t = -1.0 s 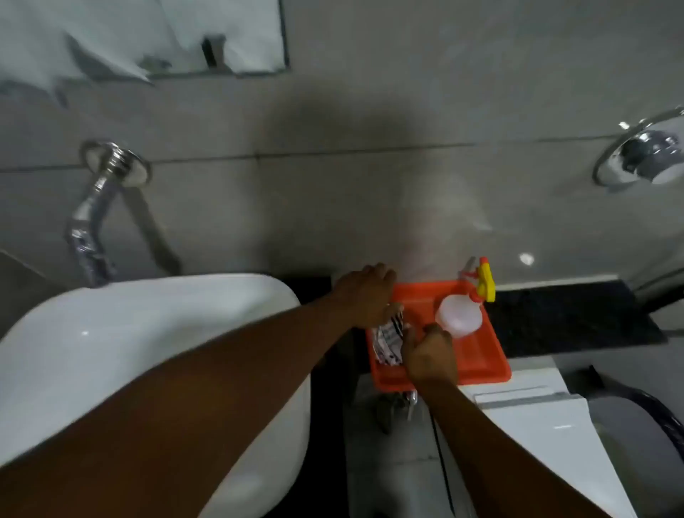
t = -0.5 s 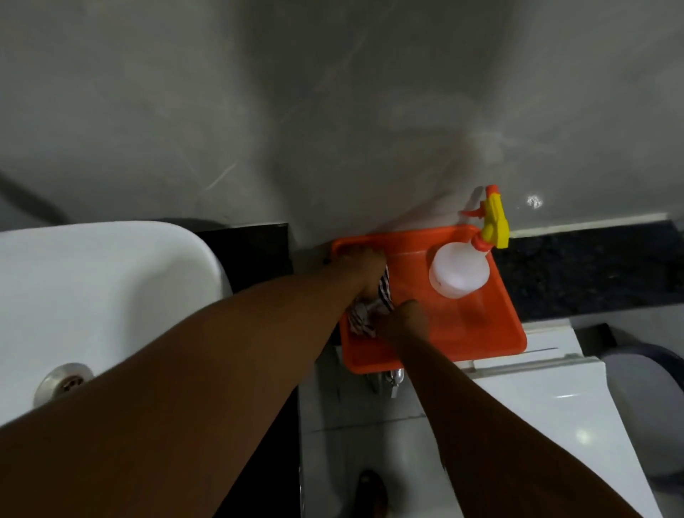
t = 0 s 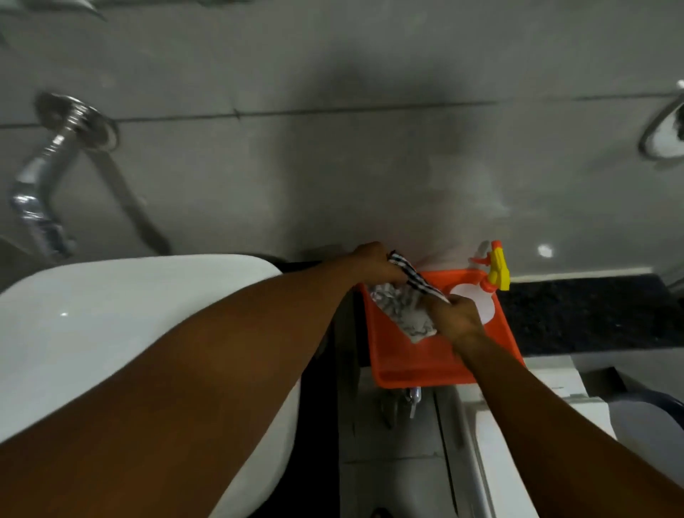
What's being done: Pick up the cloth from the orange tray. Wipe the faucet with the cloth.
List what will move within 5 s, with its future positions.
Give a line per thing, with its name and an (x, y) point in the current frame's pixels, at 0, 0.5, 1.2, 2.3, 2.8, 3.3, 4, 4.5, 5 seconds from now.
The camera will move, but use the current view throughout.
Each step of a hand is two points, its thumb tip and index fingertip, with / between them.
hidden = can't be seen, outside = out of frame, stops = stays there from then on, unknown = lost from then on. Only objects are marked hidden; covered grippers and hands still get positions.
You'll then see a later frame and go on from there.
black and white checked cloth: (407, 300) (205, 162) (32, 137) (32, 127) (53, 184) (30, 238) (42, 128) (85, 154) outside
left hand: (404, 286)/(393, 280) (187, 143)/(165, 158) outside (81, 118)/(86, 131) (76, 218)/(29, 184) (26, 218)/(79, 214) (66, 93)/(96, 128) (56, 145)/(81, 136) (92, 166)/(78, 116)
right hand: (421, 298)/(425, 308) (253, 171)/(251, 167) (79, 131)/(96, 137) (131, 83)/outside (120, 80)/outside (115, 84)/outside (122, 85)/outside (139, 96)/outside (140, 97)/outside

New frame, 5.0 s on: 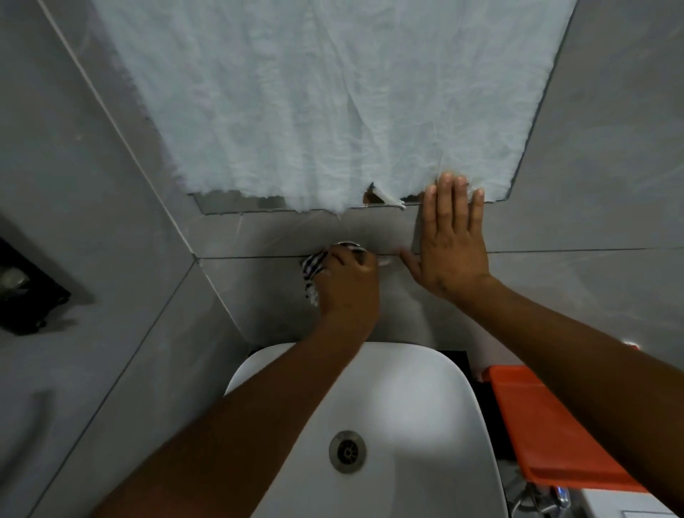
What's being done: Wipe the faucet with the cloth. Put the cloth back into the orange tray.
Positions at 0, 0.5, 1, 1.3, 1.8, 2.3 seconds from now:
black and white checked cloth: (320, 269) (329, 333) (403, 386) (503, 375) (537, 414) (547, 420)
left hand: (358, 285)/(352, 254) (342, 342)/(328, 328) (395, 365)/(390, 360) (496, 351)/(482, 337) (551, 392)/(525, 377) (536, 385)/(524, 372)
right hand: (398, 245)/(435, 185) (396, 251)/(435, 187) (397, 381)/(400, 388) (512, 396)/(497, 389) (553, 429)/(555, 430) (556, 405)/(562, 389)

